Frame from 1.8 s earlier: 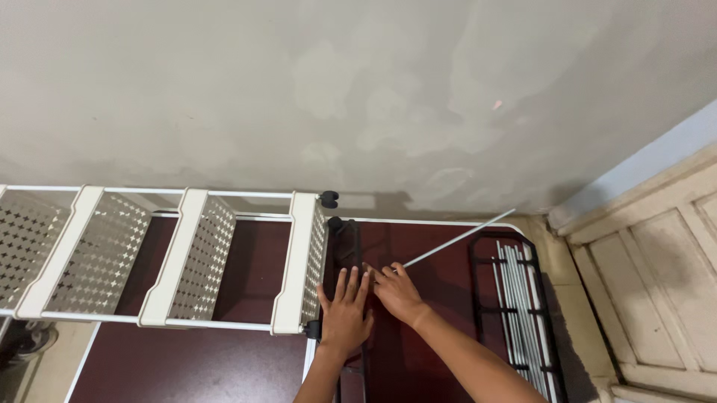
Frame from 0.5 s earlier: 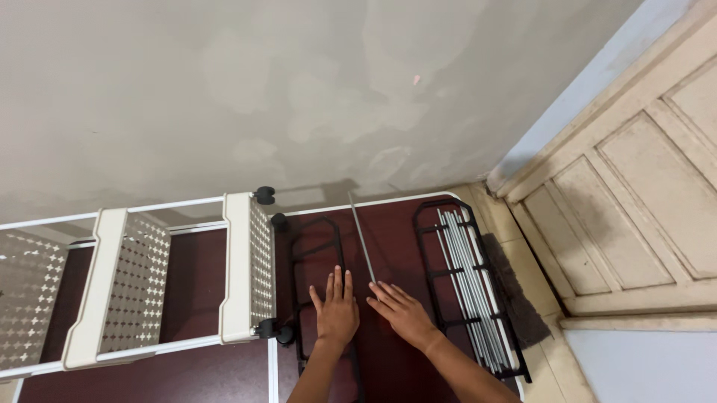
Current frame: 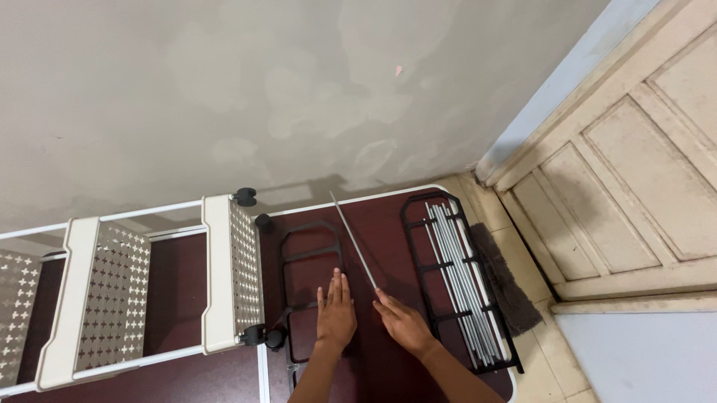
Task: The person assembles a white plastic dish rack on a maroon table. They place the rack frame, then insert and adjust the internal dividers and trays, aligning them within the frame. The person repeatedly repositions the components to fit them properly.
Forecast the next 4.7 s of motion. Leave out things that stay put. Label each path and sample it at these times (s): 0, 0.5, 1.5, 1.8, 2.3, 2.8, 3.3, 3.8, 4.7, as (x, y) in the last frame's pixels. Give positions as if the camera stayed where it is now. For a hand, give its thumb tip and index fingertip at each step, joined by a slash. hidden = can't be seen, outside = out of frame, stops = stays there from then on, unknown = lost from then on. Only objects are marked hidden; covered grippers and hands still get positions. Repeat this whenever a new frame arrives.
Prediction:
single silver metal rod: (356, 246) (363, 246) (405, 260) (426, 260) (459, 260) (488, 270) hidden hidden hidden
bundle of silver metal rods: (460, 280) (460, 280) (460, 280) (460, 280) (460, 280) (460, 280) (460, 280) (469, 269) (468, 266)
left hand: (351, 301)/(342, 274) (356, 306)/(346, 279) (404, 334)/(400, 301) (427, 338)/(423, 303) (465, 345)/(464, 309) (487, 352)/(489, 318) (488, 358)/(488, 324) (487, 354)/(485, 321) (486, 348)/(484, 317)
right hand: (382, 314)/(375, 302) (396, 312)/(386, 288) (427, 337)/(421, 310) (447, 339)/(443, 313) (483, 346)/(477, 318) (509, 348)/(503, 327) (506, 352)/(497, 325) (501, 351)/(492, 326) (498, 348)/(493, 323)

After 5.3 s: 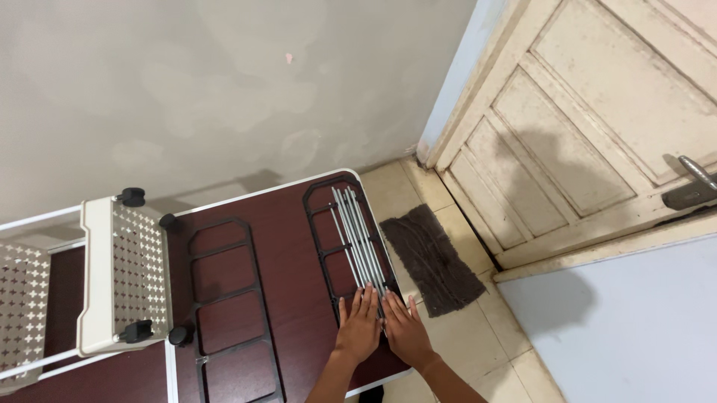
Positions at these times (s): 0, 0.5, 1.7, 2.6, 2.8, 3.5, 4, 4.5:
black plastic ladder-shaped frame: (231, 311) (231, 311) (231, 311) (231, 311) (231, 311) (238, 304) (242, 303) (260, 296)
left hand: (380, 318)/(374, 291) (360, 318)/(351, 289) (295, 335)/(282, 307) (235, 358)/(223, 322) (234, 357)/(221, 324) (237, 355)/(229, 326) (239, 348)/(235, 317) (254, 340)/(249, 308)
right hand: (387, 321)/(385, 298) (366, 317)/(362, 293) (311, 335)/(310, 309) (259, 347)/(255, 325) (255, 347)/(251, 329) (262, 341)/(258, 330) (268, 335)/(266, 326) (286, 330)/(282, 320)

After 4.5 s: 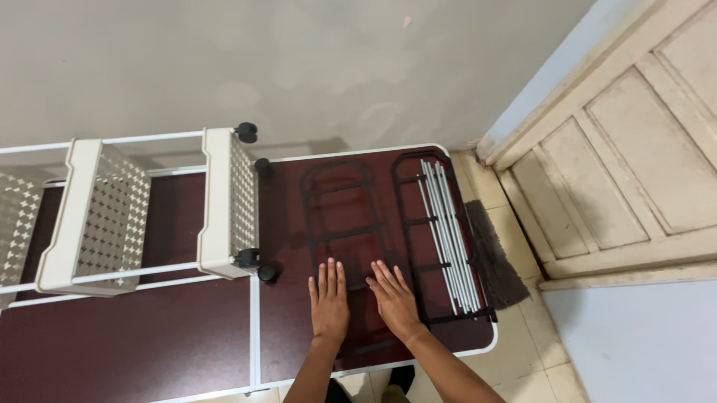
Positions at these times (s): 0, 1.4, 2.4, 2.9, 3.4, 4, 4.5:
black plastic ladder-shaped frame: (350, 253) (431, 235) (430, 235) (437, 234) (434, 228) stops
left hand: (336, 294)/(338, 263) (415, 287)/(419, 254) (427, 289)/(423, 260) (431, 287)/(426, 257) (422, 277)/(414, 245) (375, 273)/(364, 241) (320, 274)/(304, 241)
right hand: (373, 289)/(369, 279) (456, 284)/(450, 273) (459, 288)/(455, 275) (461, 287)/(458, 270) (456, 280)/(456, 260) (425, 271)/(424, 249) (377, 269)/(372, 248)

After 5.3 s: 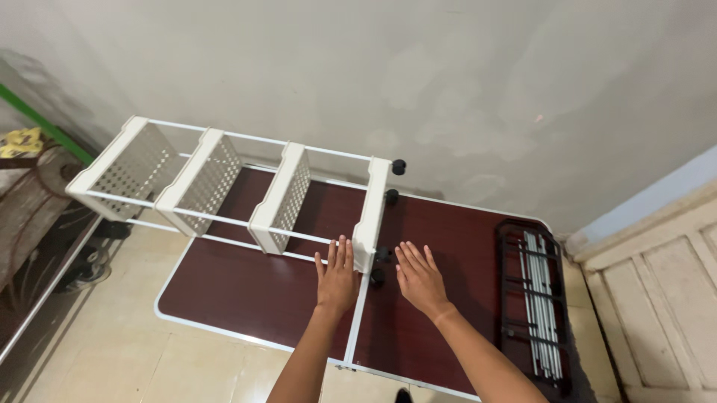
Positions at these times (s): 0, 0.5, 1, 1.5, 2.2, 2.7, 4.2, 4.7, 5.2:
left hand: (356, 274)/(346, 242) (326, 272)/(312, 241) (299, 274)/(281, 243) (269, 268)/(259, 238) (240, 242)/(240, 214) (241, 237)/(246, 213) (217, 212)/(205, 189) (208, 211)/(193, 186) (194, 214)/(180, 189)
right hand: (398, 267)/(397, 248) (362, 255)/(359, 236) (336, 256)/(332, 234) (314, 255)/(312, 232) (316, 244)/(309, 221) (321, 245)/(305, 225) (325, 219)/(335, 199) (261, 219)/(292, 188) (264, 220)/(281, 191)

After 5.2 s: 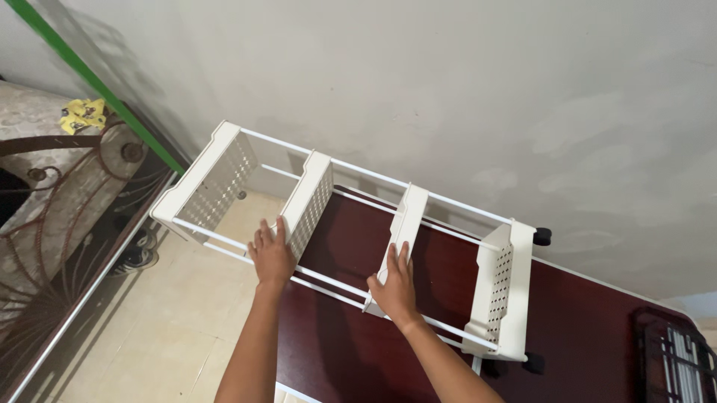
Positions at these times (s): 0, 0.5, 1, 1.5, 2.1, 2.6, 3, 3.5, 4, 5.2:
white plastic tiered rack: (345, 237) (354, 239) (383, 252) (406, 270) (407, 276) stops
black caster wheel: (534, 363) (552, 356) (604, 390) outside outside outside outside outside outside hidden
left hand: (288, 247)/(278, 218) (294, 257)/(288, 223) (322, 268)/(319, 233) (341, 280)/(341, 247) (342, 286)/(344, 258) (341, 292)/(343, 264) (336, 295)/(339, 268) (376, 310)/(371, 282) (448, 337)/(448, 304) outside/(585, 391)
right hand: (372, 277)/(393, 245) (387, 278)/(402, 246) (420, 295)/(432, 262) (438, 318)/(451, 284) (437, 324)/(451, 293) (433, 333)/(449, 305) (434, 335)/(446, 305) (459, 337)/(476, 311) (490, 356)/(510, 329) outside/(593, 399)

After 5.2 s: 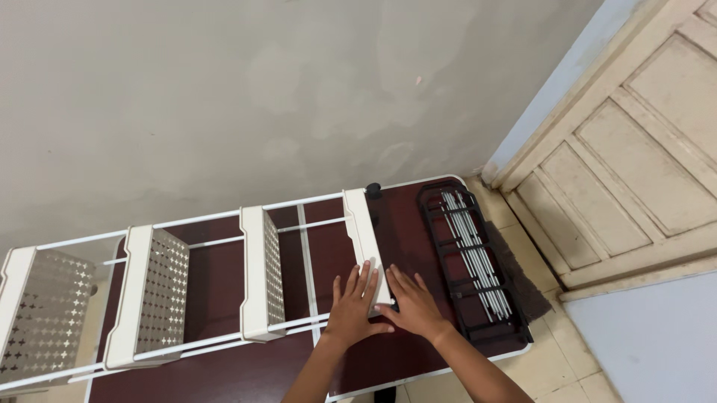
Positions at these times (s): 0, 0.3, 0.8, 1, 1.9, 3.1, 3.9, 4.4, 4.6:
black caster wheel: hidden hidden (395, 304) (395, 305) (404, 316) hidden hidden (438, 309) (438, 309)
left hand: (391, 334)/(374, 271) (387, 324)/(381, 273) (384, 317)/(378, 273) (386, 317)/(378, 273) (384, 312)/(378, 270) (406, 317)/(393, 271) (430, 334)/(434, 296) (427, 342)/(433, 304) (425, 343)/(430, 305)
right hand: (378, 308)/(390, 271) (385, 312)/(389, 282) (383, 313)/(387, 287) (384, 313)/(386, 294) (399, 320)/(388, 295) (437, 315)/(426, 286) (438, 313)/(433, 289) (446, 322)/(444, 293) (450, 327)/(446, 299)

